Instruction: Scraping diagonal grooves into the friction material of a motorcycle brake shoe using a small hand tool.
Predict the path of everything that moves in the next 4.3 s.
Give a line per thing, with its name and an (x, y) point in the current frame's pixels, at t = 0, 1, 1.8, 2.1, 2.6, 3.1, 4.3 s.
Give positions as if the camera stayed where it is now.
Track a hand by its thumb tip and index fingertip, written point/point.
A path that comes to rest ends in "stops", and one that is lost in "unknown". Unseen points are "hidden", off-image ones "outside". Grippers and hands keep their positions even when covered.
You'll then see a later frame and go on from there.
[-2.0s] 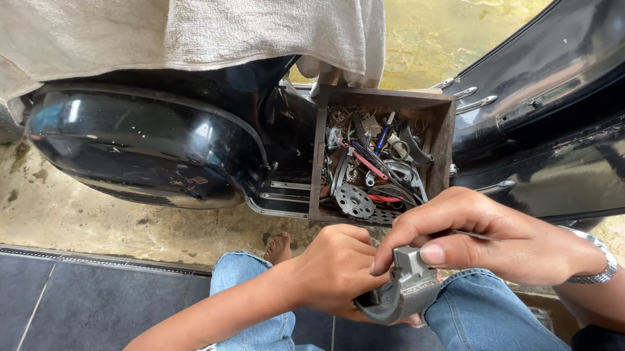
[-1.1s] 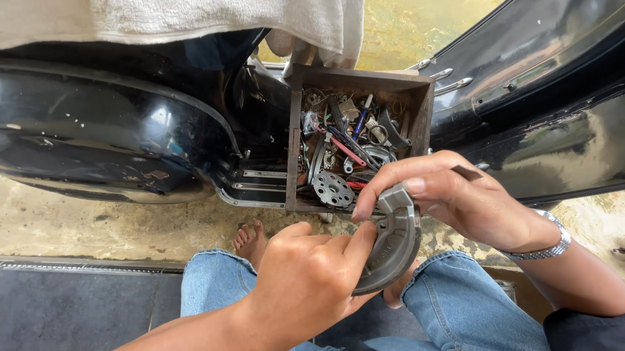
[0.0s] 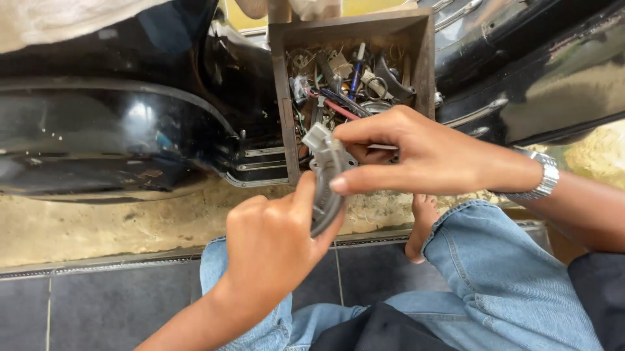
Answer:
curved metal brake shoe: (329, 183) (361, 126) stops
curved metal brake shoe: (393, 80) hidden (383, 74) (358, 114) (291, 163) (271, 179) (306, 202)
flat metal scraper blade: (381, 147) (369, 62) (411, 50) (425, 93) (403, 174) (416, 190) (407, 202)
left hand: (334, 198)/(306, 185) (352, 274)/(335, 233) (370, 237)/(345, 207) (322, 178)/(349, 150) (316, 207)/(320, 145) (317, 229)/(290, 168) (343, 234)/(314, 203)
right hand: (341, 184)/(354, 185) (366, 76)/(379, 70) (390, 73)/(395, 79) (387, 129)/(390, 140) (366, 202)/(356, 181) (396, 240)/(368, 170) (401, 252)/(367, 165)

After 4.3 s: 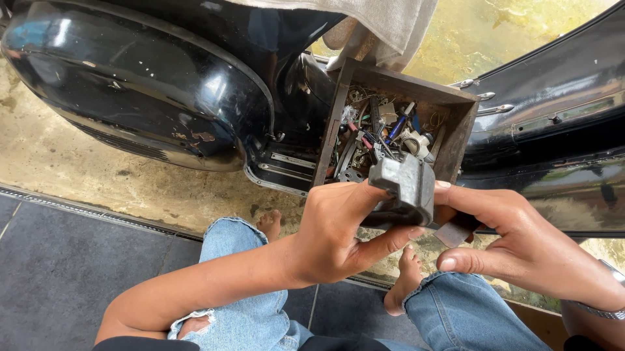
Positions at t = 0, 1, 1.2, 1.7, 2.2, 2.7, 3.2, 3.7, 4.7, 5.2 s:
curved metal brake shoe: (404, 193) (430, 253) (386, 193) (374, 201) (373, 201) (396, 218) (417, 277) (396, 280) (390, 271) (387, 276)
flat metal scraper blade: (457, 229) (465, 235) (475, 219) (458, 176) (463, 182) (477, 204) (466, 264) (443, 295) (424, 285) (447, 274)
left hand: (415, 231)/(408, 197) (422, 231)/(422, 214) (412, 211)/(399, 167) (377, 164)/(409, 170) (366, 160)/(403, 175) (388, 219)/(411, 241) (394, 285)/(425, 271) (422, 304)/(403, 269) (419, 294)/(396, 270) (419, 301)/(389, 268)
right hand: (443, 269)/(426, 193) (443, 276)/(420, 209) (473, 270)/(444, 217) (461, 179)/(443, 169) (460, 191)/(451, 170) (470, 221)/(468, 197) (454, 266)/(480, 254) (458, 306)/(445, 285) (439, 290)/(434, 279) (457, 280)/(466, 261)

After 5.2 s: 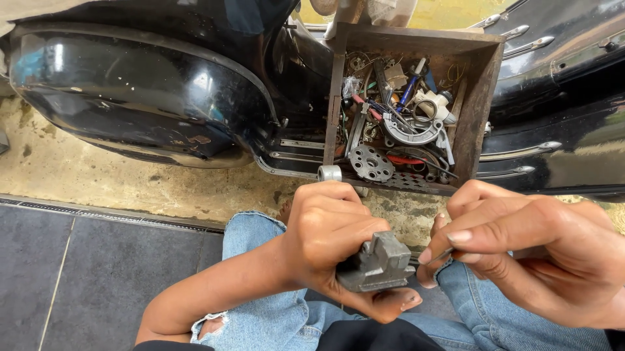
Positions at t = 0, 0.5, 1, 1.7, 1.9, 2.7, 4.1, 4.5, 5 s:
curved metal brake shoe: (376, 263) (375, 259) (374, 248) (382, 251) (382, 251) (405, 229) (381, 213) (374, 217) (391, 248)
flat metal scraper blade: (444, 255) (431, 269) (436, 237) (456, 234) (456, 235) (457, 211) (454, 219) (449, 205) (472, 233)
left hand: (414, 287)/(376, 255) (410, 269)/(381, 246) (407, 242)/(370, 224) (408, 201)/(357, 223) (408, 197)/(352, 232) (426, 250)/(395, 234) (391, 239)/(358, 256) (351, 161)/(360, 241) (374, 216)/(360, 284)
right hand: (459, 260)/(463, 240) (450, 289)/(456, 274) (469, 284)/(446, 241) (472, 235)/(466, 226) (467, 236)/(479, 230) (453, 211)/(459, 196) (454, 222)/(471, 207) (453, 213)/(469, 202) (486, 232)/(460, 229)

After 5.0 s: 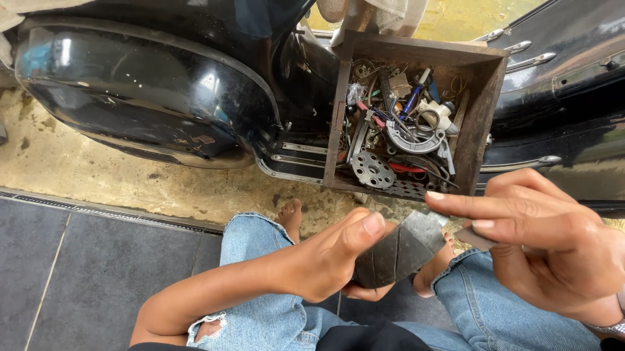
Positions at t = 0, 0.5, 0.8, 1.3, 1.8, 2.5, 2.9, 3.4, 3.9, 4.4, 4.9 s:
curved metal brake shoe: (395, 252) (392, 239) (398, 240) (406, 268) (396, 254) (400, 271) (407, 208) (402, 210) (397, 226) (398, 255) (396, 263)
flat metal scraper blade: (475, 239) (480, 247) (499, 251) (494, 280) (459, 267) (442, 292) (447, 220) (445, 229) (444, 261) (444, 269) (435, 278)
left hand: (380, 219)/(363, 286) (391, 265)/(357, 280) (397, 270)/(370, 287) (430, 317)/(425, 262) (432, 285)/(416, 231) (423, 299)/(417, 244) (401, 238)/(424, 214) (414, 240)/(413, 200) (430, 250)/(425, 168) (428, 253)/(449, 191) (401, 240)/(421, 204)
right hand: (488, 238)/(463, 235) (478, 241)/(479, 232) (493, 244)/(487, 242) (469, 278)/(489, 288) (453, 289)/(476, 261) (440, 320)/(426, 262) (439, 237)/(430, 189) (440, 249)/(419, 188) (440, 281)/(415, 209) (442, 300)/(433, 225) (435, 301)/(418, 240)

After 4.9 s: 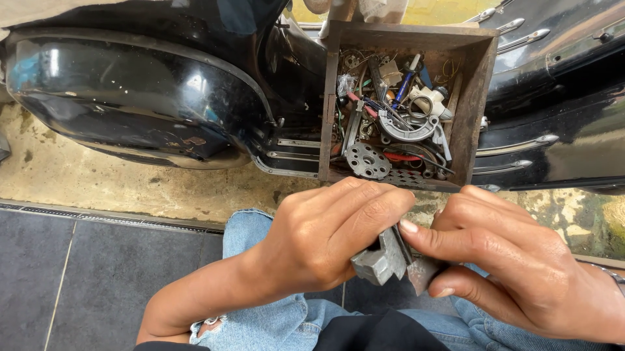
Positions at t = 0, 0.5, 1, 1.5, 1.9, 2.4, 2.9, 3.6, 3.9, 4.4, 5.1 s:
curved metal brake shoe: (383, 257) (384, 259) (386, 258) (382, 240) (395, 231) (396, 253) (394, 242) (409, 255) (404, 250) (400, 244) (405, 261)
flat metal scraper blade: (426, 270) (419, 273) (417, 271) (419, 261) (468, 252) (451, 253) (423, 263) (430, 286) (429, 277) (430, 268) (432, 290)
left hand: (389, 234)/(406, 197) (386, 241)/(405, 203) (392, 224)/(401, 202) (404, 238)/(405, 198) (415, 256)/(433, 228) (419, 343)/(443, 215) (405, 279)/(420, 196) (420, 317)/(434, 251) (420, 306)/(433, 248) (420, 302)/(436, 239) (417, 315)/(439, 254)
right hand: (426, 293)/(407, 232) (418, 292)/(408, 240) (421, 285)/(405, 238) (423, 276)/(409, 228) (473, 283)/(471, 229) (443, 286)/(468, 279) (424, 258)/(434, 271) (428, 291)/(451, 299) (427, 280)/(445, 289) (427, 288)/(447, 275) (443, 323)/(453, 298)

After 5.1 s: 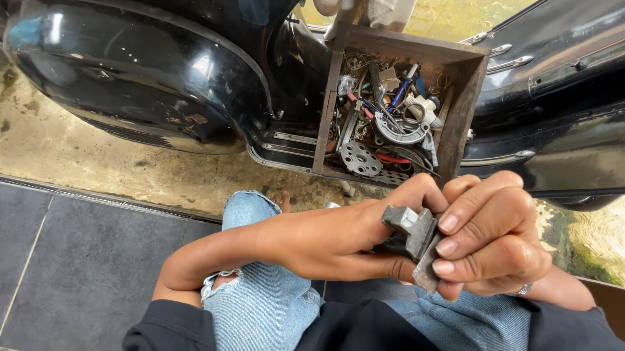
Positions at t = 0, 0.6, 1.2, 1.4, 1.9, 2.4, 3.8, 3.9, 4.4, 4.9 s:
curved metal brake shoe: (410, 232) (409, 240) (406, 236) (410, 236) (411, 240) (408, 241) (411, 247) (410, 245) (417, 250) (420, 251)
flat metal scraper blade: (429, 263) (429, 271) (439, 244) (443, 244) (445, 242) (444, 239) (448, 233) (449, 233) (462, 252) (451, 268)
left hand: (420, 277)/(440, 227) (418, 288)/(431, 243) (411, 275)/(419, 219) (418, 275)/(430, 221) (424, 264)/(427, 211) (433, 252)/(418, 210) (427, 233)/(422, 199) (426, 232)/(419, 201) (435, 258)/(438, 207) (435, 307)/(436, 242)
right hand: (438, 292)/(447, 272) (434, 293)/(444, 282) (439, 289)/(440, 279) (448, 293)/(446, 278) (451, 294)/(452, 279) (448, 290)/(453, 279) (444, 280)/(453, 271) (445, 280)/(453, 270) (452, 301)/(466, 286) (438, 317)/(458, 307)

